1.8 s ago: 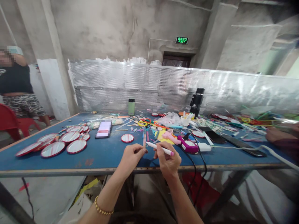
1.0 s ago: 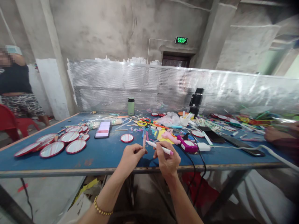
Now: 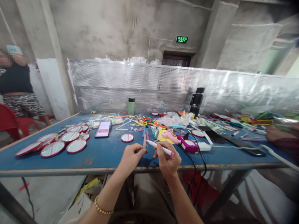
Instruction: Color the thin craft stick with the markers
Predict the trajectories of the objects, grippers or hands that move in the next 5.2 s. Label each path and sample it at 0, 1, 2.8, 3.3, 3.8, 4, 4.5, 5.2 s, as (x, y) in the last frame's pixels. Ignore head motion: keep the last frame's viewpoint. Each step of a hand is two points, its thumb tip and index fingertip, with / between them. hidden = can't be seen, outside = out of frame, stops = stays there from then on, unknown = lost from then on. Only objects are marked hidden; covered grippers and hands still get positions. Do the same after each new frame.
thin wooden craft stick: (145, 141) (145, 141) (142, 139) (142, 139) (138, 137) (138, 138) (138, 141) (140, 142)
white marker with pink end: (160, 147) (160, 148) (155, 133) stops
purple marker: (148, 136) (148, 136) (148, 136) (148, 136) (145, 135) (149, 134) (161, 131) (163, 136)
left hand: (145, 150)/(148, 154) (145, 150)/(148, 154) (144, 146)/(145, 151) (144, 146)/(145, 151) (141, 144)/(142, 150) (141, 144)/(142, 150) (141, 148)/(142, 154) (142, 150)/(143, 155)
right hand: (158, 145)/(155, 146) (158, 145)/(155, 147) (155, 135)/(153, 134) (152, 135)/(151, 136) (147, 139)/(149, 141) (149, 134)/(150, 136) (168, 129)/(168, 134) (167, 137)/(166, 137)

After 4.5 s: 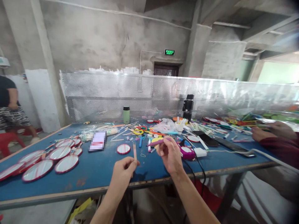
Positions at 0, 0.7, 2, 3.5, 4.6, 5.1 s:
purple marker: (157, 142) (157, 148) (154, 150) (153, 151) (167, 136) hidden
right hand: (163, 138)/(165, 143) (163, 147)/(162, 147) (157, 151)/(156, 149) (156, 153)/(155, 151) (168, 137)/(168, 135) (149, 141)/(148, 143)

